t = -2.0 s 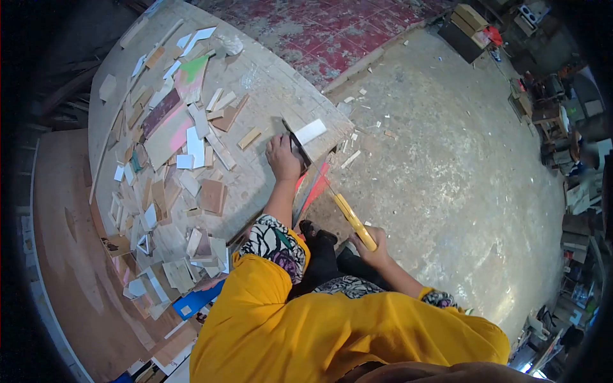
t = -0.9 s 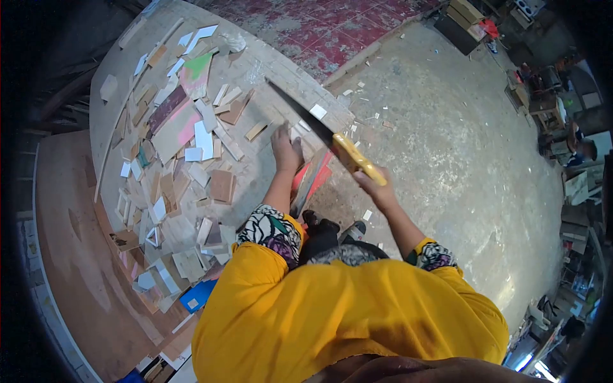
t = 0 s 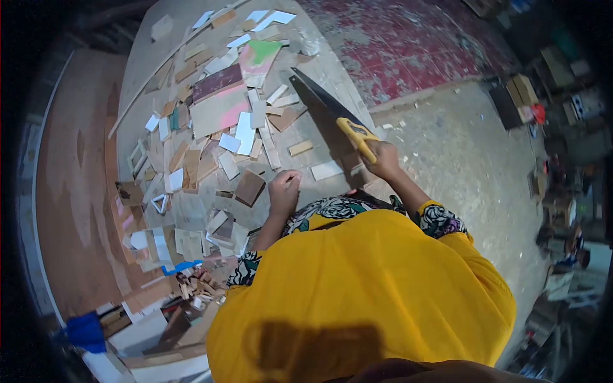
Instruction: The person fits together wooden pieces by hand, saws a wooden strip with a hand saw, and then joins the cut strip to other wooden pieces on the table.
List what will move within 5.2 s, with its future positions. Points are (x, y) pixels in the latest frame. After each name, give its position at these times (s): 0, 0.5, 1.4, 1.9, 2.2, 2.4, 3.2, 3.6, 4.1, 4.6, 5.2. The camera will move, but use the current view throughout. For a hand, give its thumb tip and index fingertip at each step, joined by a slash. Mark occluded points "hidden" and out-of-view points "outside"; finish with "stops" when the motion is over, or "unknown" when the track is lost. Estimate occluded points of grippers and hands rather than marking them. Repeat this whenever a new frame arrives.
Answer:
hand saw with yellow handle: (340, 115) (308, 101) (308, 96) stops
longer white-faced wood strip: (326, 170) (326, 170) (319, 146) (309, 140) (306, 151) (307, 167) (282, 165) (270, 145) (255, 150) (254, 136) (252, 134)
short white-faced wood piece: (351, 162) (351, 162) (321, 135) (313, 135) (311, 145) (310, 144) hidden hidden (305, 139) stops
left hand: (299, 177)/(298, 175) (296, 165)/(294, 160) (315, 141)/(319, 137) (299, 136)/(312, 130) (300, 149)/(311, 146) (298, 165)/(311, 162) (265, 171)/(284, 165) (249, 157)/(268, 149) (235, 159)/(250, 155) (234, 153)/(237, 151) (240, 144)/(242, 141)
right hand: (360, 152)/(365, 149) (342, 136)/(330, 124) (327, 146)/(325, 129) (322, 151)/(309, 103) (322, 162)/(303, 123) (315, 161)/(307, 133) (284, 152)/(282, 152) (278, 130)/(277, 133) (261, 143)/(267, 141) (255, 125)/(256, 121) (252, 103)/(251, 98)

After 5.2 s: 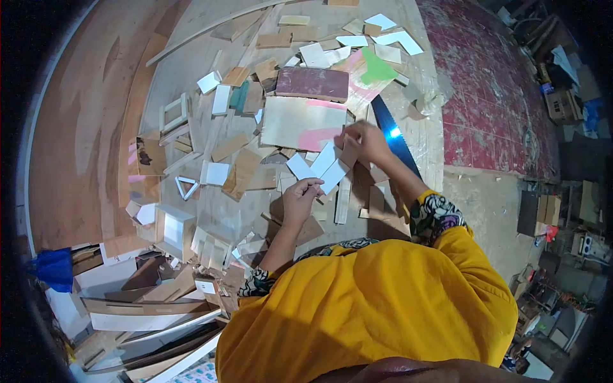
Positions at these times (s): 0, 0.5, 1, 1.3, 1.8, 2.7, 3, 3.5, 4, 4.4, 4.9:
maroon wooden block: (312, 83) (305, 83) (351, 60) (356, 60) (361, 55) stops
wide white rectangular panel: (314, 56) (314, 56) (314, 56) (314, 56) (304, 38) (324, 48) (304, 83) (288, 102) stops
tapered grey-brown panel: hidden hidden hidden hidden (324, 84) (307, 78) (305, 117) (306, 125) stops
narrow tan plywood strip: hidden hidden hidden hidden hidden (293, 46) (293, 46) (292, 46) (293, 53) (297, 79) (297, 79)
left hand: (318, 186)/(321, 183) (316, 184)/(319, 180) (311, 184)/(317, 179) (308, 183)/(314, 177) (312, 185)/(317, 180) (314, 186)/(319, 180) (315, 185)/(320, 180) (311, 178)/(315, 174) (311, 178)/(312, 176) (306, 174)/(306, 173) (308, 178)/(312, 177)
right hand: (349, 141)/(349, 133) (328, 100)/(329, 65) (331, 68)/(337, 49) (302, 71)/(317, 47) (310, 54)/(313, 46) (339, 62)/(332, 57) (326, 93)/(319, 83) (304, 56)/(309, 51) (306, 50)/(305, 43) (305, 44)/(310, 25) (321, 27)/(313, 43)

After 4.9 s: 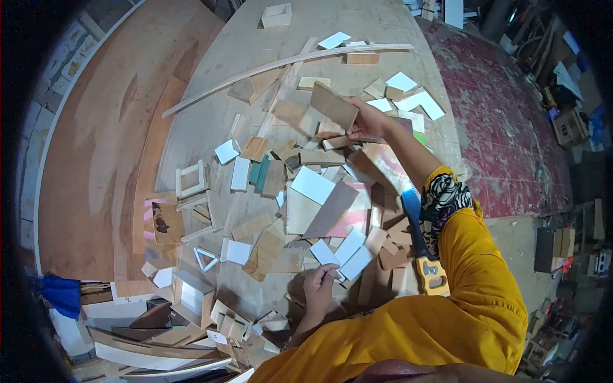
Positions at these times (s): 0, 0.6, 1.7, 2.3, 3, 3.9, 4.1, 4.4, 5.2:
rectangular brown plywood board: (334, 106) (387, 193) (373, 265) (367, 255) (352, 250) stops
left hand: (333, 270)/(337, 267) (356, 285)/(360, 279) (365, 293)/(366, 277) (347, 283)/(346, 272) (353, 270)/(357, 261) (369, 328)/(372, 318) (377, 339)/(379, 330) (376, 341)/(377, 333) (328, 355)/(327, 347)
right hand: (345, 99)/(337, 117) (416, 182)/(371, 193) (402, 287)/(392, 277) (385, 258)/(380, 252) (377, 218)/(371, 212) (421, 292)/(427, 267) (428, 285)/(431, 260) (430, 282)/(431, 263) (348, 323)/(332, 312)

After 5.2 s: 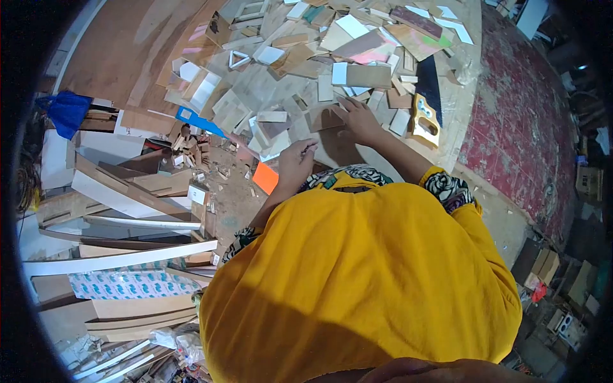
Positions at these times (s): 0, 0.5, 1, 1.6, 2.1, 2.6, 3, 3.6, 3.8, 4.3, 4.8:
short white-faced wood piece: (400, 122) (400, 122) (400, 122) (400, 122) (400, 122) (400, 123) (402, 123) (400, 127) (395, 123) (389, 113) (385, 115)
square brown wooden piece: (325, 117) (341, 105) (373, 81) (375, 72) (326, 109) (283, 111) (309, 125) (328, 129) (337, 126) (363, 118) (357, 116)
left hand: (312, 149)/(314, 142) (298, 128)/(301, 122) (322, 113)/(326, 108) (331, 114)/(332, 111) (322, 102)/(325, 104) (282, 101)/(281, 93) (306, 114)/(317, 106) (310, 111)/(334, 112) (321, 109)/(346, 110) (354, 97)/(376, 98) (345, 97)/(369, 95)
right hand: (343, 132)/(334, 106) (340, 116)/(347, 98) (382, 73)/(373, 81) (375, 77)/(388, 64) (381, 106)/(386, 100) (405, 113)/(404, 106) (406, 123)/(410, 120) (406, 122)/(409, 127) (404, 123)/(399, 122) (392, 119)/(393, 107) (389, 122)/(389, 112)

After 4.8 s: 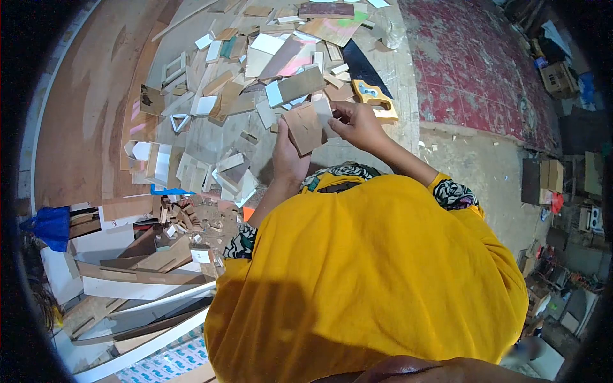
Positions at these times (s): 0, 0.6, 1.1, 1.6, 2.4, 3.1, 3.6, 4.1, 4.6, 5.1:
longer white-faced wood strip: hidden hidden hidden hidden hidden (297, 86) (294, 89) (279, 90) (279, 103) (278, 106)
short white-faced wood piece: (325, 118) (326, 119) (332, 93) (333, 95) (352, 124) stops
rectangular brown plywood board: (301, 84) (301, 84) (301, 84) (301, 84) (301, 84) (319, 57) (333, 61) stops
square brown wooden piece: (305, 128) (307, 129) (313, 133) (314, 137) (285, 154) (271, 132) (282, 128) (276, 120) (271, 121) (269, 122)
left hand: (280, 120)/(302, 107) (281, 120)/(302, 108) (292, 114)/(317, 108) (295, 117)/(321, 115) (269, 146)/(284, 139) (255, 124)/(270, 115) (265, 120)/(281, 112) (257, 116)/(271, 105) (250, 120)/(261, 105) (249, 118)/(262, 101)
right hand: (331, 123)/(328, 114) (330, 123)/(326, 110) (344, 95)/(337, 82) (342, 96)/(335, 88) (334, 101)/(332, 95) (330, 75)/(331, 50) (304, 90)/(300, 82) (295, 96)/(299, 94) (295, 114)/(301, 109) (295, 116)/(300, 110)

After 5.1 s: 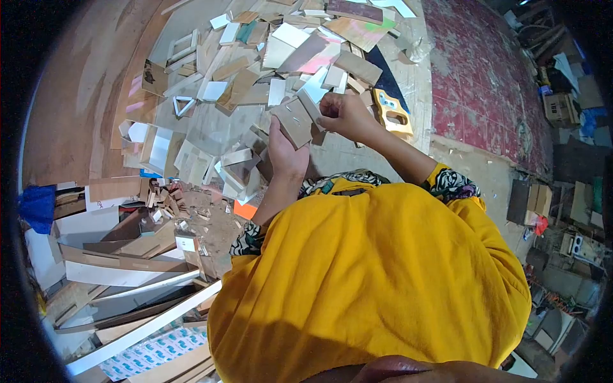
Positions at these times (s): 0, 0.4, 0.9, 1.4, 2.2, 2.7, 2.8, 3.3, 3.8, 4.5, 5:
longer white-faced wood strip: (310, 110) (326, 123) (326, 122) (327, 110) (295, 148) (284, 137) (287, 135) (300, 122) (327, 126) (331, 135) (325, 141)
square brown wooden piece: (293, 124) (306, 131) (305, 129) (303, 122) (279, 154) (269, 145) (272, 142) (285, 129) (306, 126) (311, 137) (306, 147)
small white rectangular tile: (277, 92) (277, 92) (277, 92) (277, 92) (277, 92) (277, 92) (276, 86) (281, 78) (302, 74) (314, 100) (316, 123)
left hand: (272, 116)/(287, 99) (283, 119)/(300, 104) (285, 118)/(305, 106) (280, 110)/(303, 97) (263, 142)/(281, 132) (251, 133)/(267, 121) unknown
right hand: (321, 121)/(326, 115) (330, 107)/(321, 106) (325, 122)/(314, 108) (328, 146)/(320, 88) (331, 78)/(328, 72) (301, 125)/(296, 118) (290, 107)/(279, 97) (294, 80)/(290, 74) (331, 78)/(316, 77) (327, 107)/(319, 99) (318, 130)/(323, 119)

